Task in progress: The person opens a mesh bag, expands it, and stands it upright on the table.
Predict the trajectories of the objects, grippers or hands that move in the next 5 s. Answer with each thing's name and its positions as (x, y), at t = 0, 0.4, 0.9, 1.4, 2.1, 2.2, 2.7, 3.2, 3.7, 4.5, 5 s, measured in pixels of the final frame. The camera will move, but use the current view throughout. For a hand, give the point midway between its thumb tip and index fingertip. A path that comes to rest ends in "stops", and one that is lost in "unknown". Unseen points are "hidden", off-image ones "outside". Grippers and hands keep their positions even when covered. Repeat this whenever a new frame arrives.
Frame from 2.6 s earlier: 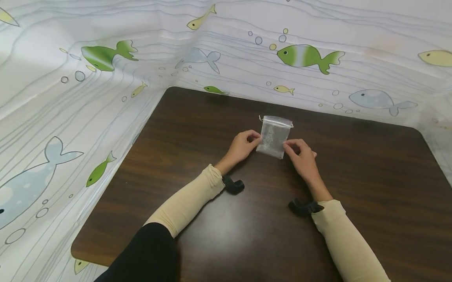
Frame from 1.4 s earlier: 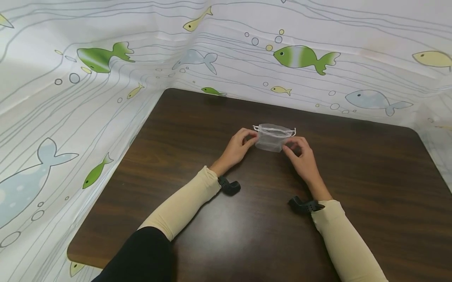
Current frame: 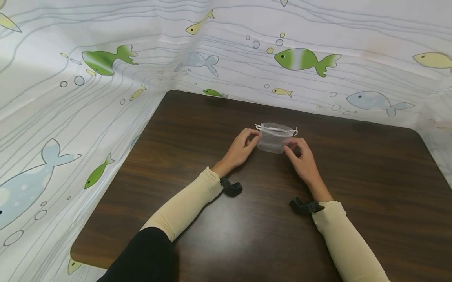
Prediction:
left hand: (257, 136) (259, 140) (261, 140) (262, 140) (263, 142) (263, 141) (262, 145) (258, 141) stops
right hand: (282, 145) (281, 146) (288, 140) (283, 142) (283, 144) (284, 144) (292, 138) (282, 149) (279, 153) (278, 146) (277, 147)

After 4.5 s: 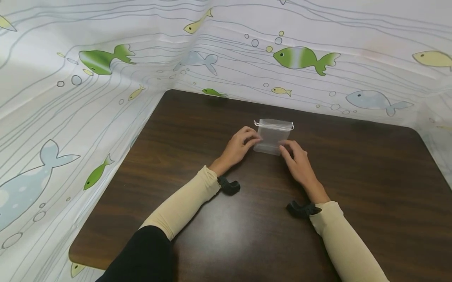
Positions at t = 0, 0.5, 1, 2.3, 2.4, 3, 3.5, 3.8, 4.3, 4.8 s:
right hand: (277, 145) (276, 146) (277, 147) (272, 151) (271, 151) (282, 149) (277, 155) (278, 157) stops

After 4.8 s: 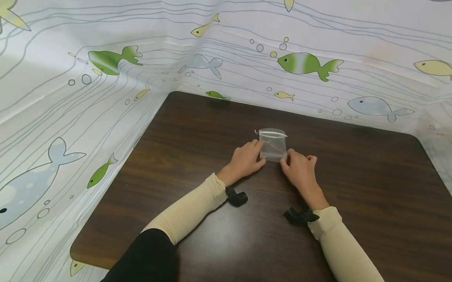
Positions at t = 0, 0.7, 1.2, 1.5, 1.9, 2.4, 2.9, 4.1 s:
white mesh drawstring bag: (273, 145) (271, 143) (276, 135) (275, 137) (275, 139) (273, 140) (272, 140) (274, 135)
left hand: (263, 149) (258, 144) (259, 138) (257, 139) (258, 139) (257, 141) (257, 142) (261, 140)
right hand: (284, 161) (283, 150) (282, 149) (281, 151) (281, 152) (280, 153) stops

